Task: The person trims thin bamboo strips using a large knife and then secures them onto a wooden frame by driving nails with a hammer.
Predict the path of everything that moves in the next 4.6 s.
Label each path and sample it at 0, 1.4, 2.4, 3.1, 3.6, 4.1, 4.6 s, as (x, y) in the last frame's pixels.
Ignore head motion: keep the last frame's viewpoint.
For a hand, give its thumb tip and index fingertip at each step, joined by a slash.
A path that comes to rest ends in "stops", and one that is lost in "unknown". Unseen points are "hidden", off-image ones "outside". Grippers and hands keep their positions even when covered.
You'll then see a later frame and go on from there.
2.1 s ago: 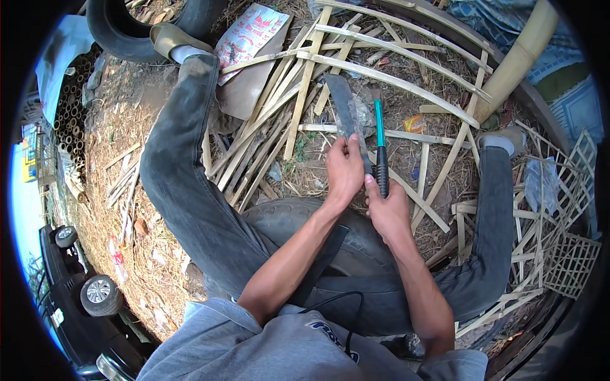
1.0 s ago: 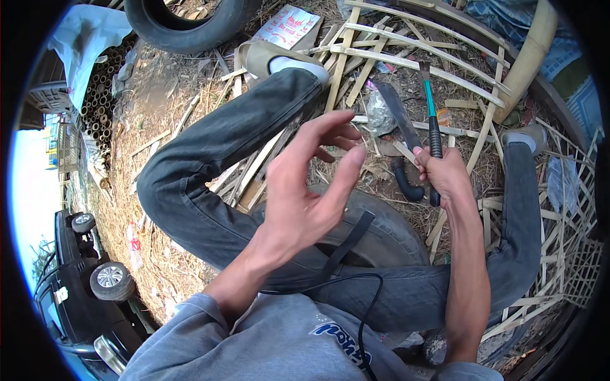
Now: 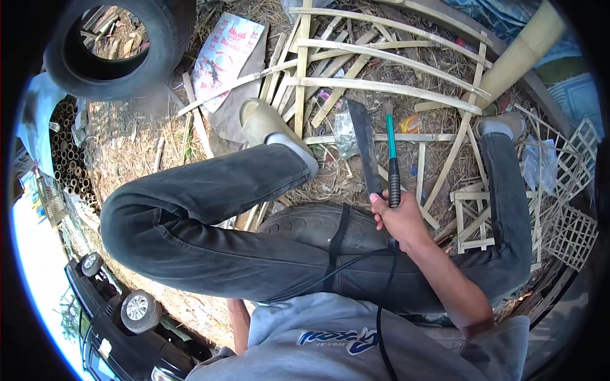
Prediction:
claw hammer with teal and black handle: (392, 157) (199, 103) (278, 12) (314, 48) (378, 108) (351, 96) (351, 96)
large dark knife blade: (363, 143) (286, 74) (292, 22) (288, 48) (385, 79) (345, 63) (304, 56)
curved black knife handle: (380, 185) (380, 185) (380, 185) (380, 185) (380, 185) (374, 161) (366, 134)
left hand: (143, 254)/(151, 245) (319, 103)/(323, 136) (296, 32)/(291, 42) (298, 54)/(300, 73) (382, 132)/(373, 140) (366, 106)/(361, 119) (333, 84)/(335, 99)
right hand: (370, 195)/(377, 199) (320, 147)/(325, 153) (280, 55)/(297, 62) (345, 97)/(361, 97) (382, 170)/(404, 168) (380, 158)/(387, 158) (343, 131)/(366, 118)

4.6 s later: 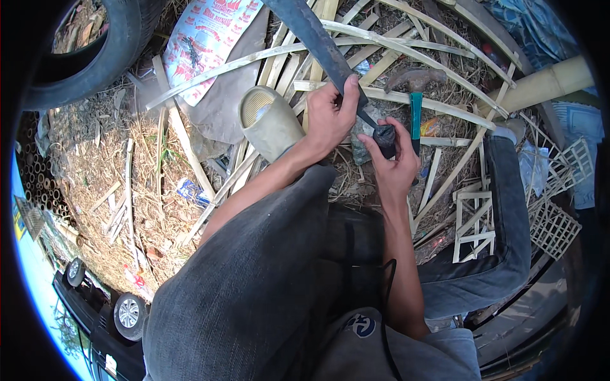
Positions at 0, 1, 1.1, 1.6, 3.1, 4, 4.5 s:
large dark knife blade: (317, 40) (267, 38) (268, 37) (277, 42) (278, 55) (280, 46) (290, 60)
curved black knife handle: (385, 140) (369, 124) (371, 123) (366, 118) (374, 126) (355, 128) (352, 135)
left hand: (356, 81)/(355, 98) (312, 62)/(322, 85) (313, 63)/(322, 85) (317, 65)/(324, 83) (259, 37)/(295, 63) (268, 43)/(303, 61) (283, 60)/(312, 77)
right hand: (362, 139)/(389, 124) (340, 127)/(375, 100) (342, 124)/(376, 98) (339, 120)/(372, 89) (352, 127)/(375, 122) (393, 121)/(393, 151) (361, 132)/(371, 157)

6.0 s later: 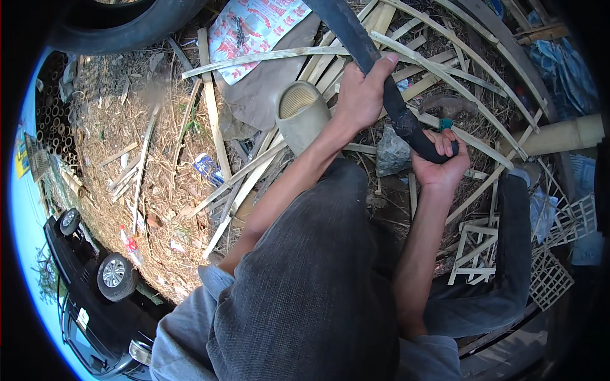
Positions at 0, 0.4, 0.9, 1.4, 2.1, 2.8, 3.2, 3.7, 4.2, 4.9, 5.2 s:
claw hammer with teal and black handle: (446, 126) (446, 126) (446, 126) (446, 126) (446, 126) (446, 126) (446, 126) (446, 126) (446, 126) (437, 139) (437, 139)
large dark knife blade: (350, 33) (335, 36) (304, 46) (314, 68) (293, 104) (298, 28) outside outside outside hidden hidden
curved black knife handle: (419, 141) (399, 135) (423, 153) (423, 177) (406, 183) (395, 156) (348, 74) (305, 19) (287, 2) (276, 21) (276, 21)
left hand: (393, 59)/(385, 79) (367, 41)/(363, 71) (392, 81)/(368, 84) (397, 102)/(367, 113) (374, 119)/(352, 137) (385, 73)/(353, 74) outside (269, 81)/(276, 66) (270, 68)/(272, 53) (233, 46)/(226, 44) (245, 27)/(230, 33)
right hand: (456, 133)/(456, 140) (378, 146)/(408, 136) (424, 156)/(422, 173) (429, 163)/(424, 198) (406, 162)/(414, 205) (406, 130)/(393, 172) (318, 20)/(342, 17) (292, 28)/(311, 29) (277, 14)/(302, 3) (424, 130)/(431, 139) (424, 134)/(432, 142)

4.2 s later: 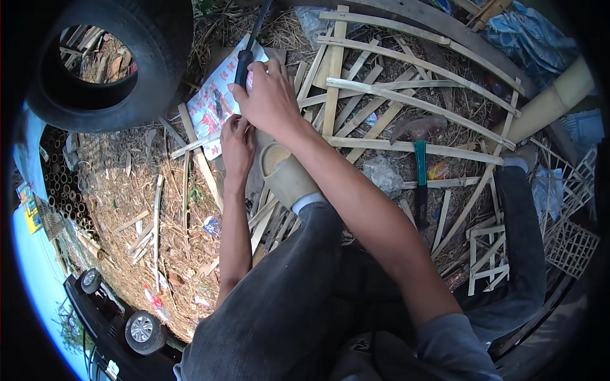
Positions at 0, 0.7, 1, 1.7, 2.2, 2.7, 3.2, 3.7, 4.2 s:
claw hammer with teal and black handle: (421, 173) (414, 156) (415, 158) (419, 179) (399, 170) (409, 164) (437, 182) (415, 179) (421, 183)
left hand: (249, 130)/(248, 116) (213, 115)/(207, 114) (219, 93)/(208, 101) (214, 92)/(210, 95) (246, 89)/(242, 88) (346, 160)/(341, 150) (295, 92)/(294, 93) (247, 81)/(244, 81) (250, 84)/(243, 82)
right hand: (237, 85)/(257, 68) (405, 153)/(414, 159) (405, 157)/(416, 161) (410, 174)/(418, 175) (389, 161)/(397, 161) (388, 148)/(389, 153) (419, 154)/(413, 164) (403, 162)/(400, 170) (409, 165)/(405, 178)

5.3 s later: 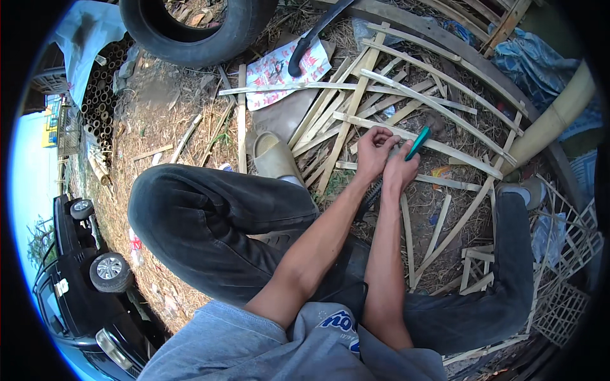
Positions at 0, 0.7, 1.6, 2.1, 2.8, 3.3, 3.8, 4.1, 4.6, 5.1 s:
claw hammer with teal and black handle: (413, 150) (283, 93) (283, 93) (283, 93) (283, 93) (283, 93) (283, 93) (283, 93) (396, 140) (424, 149)
large dark knife blade: (334, 12) (334, 12) (337, 25) (342, 26) (342, 26) (342, 26) (342, 26) hidden hidden hidden
curved black knife handle: (296, 59) (296, 59) (271, 49) (273, 49) (273, 49) hidden hidden hidden hidden hidden
left hand: (397, 139)/(392, 136) (296, 71)/(295, 76) (303, 80)/(298, 83) (300, 79)/(297, 83) (302, 80)/(299, 84) (301, 80)/(298, 84) (311, 76)/(306, 78) (350, 99)/(343, 97) (337, 114)/(334, 119) (341, 107)/(336, 114)
right hand: (411, 140)/(408, 150) (311, 48)/(310, 39) (287, 45)/(286, 36) (288, 60)/(287, 57) (285, 55)/(280, 51) (281, 48)/(281, 45) (294, 51)/(294, 50) (361, 75)/(365, 75) (393, 157)/(400, 168) (406, 158)/(412, 173)

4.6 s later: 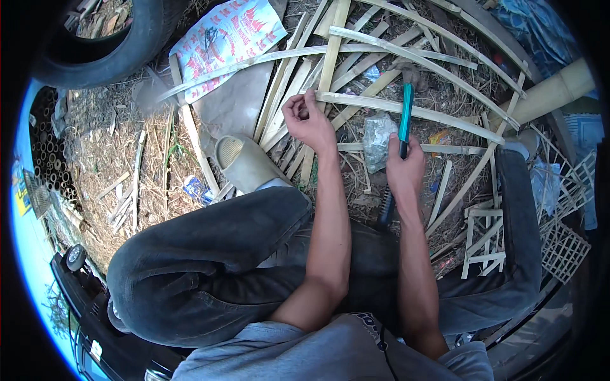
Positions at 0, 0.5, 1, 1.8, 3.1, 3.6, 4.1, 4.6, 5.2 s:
claw hammer with teal and black handle: (404, 129) (441, 140) (447, 112) (382, 79) (353, 65) (410, 88) (410, 92) stops
left hand: (310, 89)/(306, 96) (313, 79)/(308, 89) (319, 79)/(312, 87) (342, 76)/(331, 78) (336, 89)/(333, 77) (334, 82)/(330, 75) (345, 82)/(342, 73) (345, 80)/(340, 71) (340, 79)/(335, 70)
right hand: (390, 133)/(396, 142) (407, 135)/(414, 150) (442, 121)/(455, 125) (384, 99)/(393, 105) (338, 74)/(351, 85) (394, 94)/(405, 94) (414, 105)/(423, 107) stops

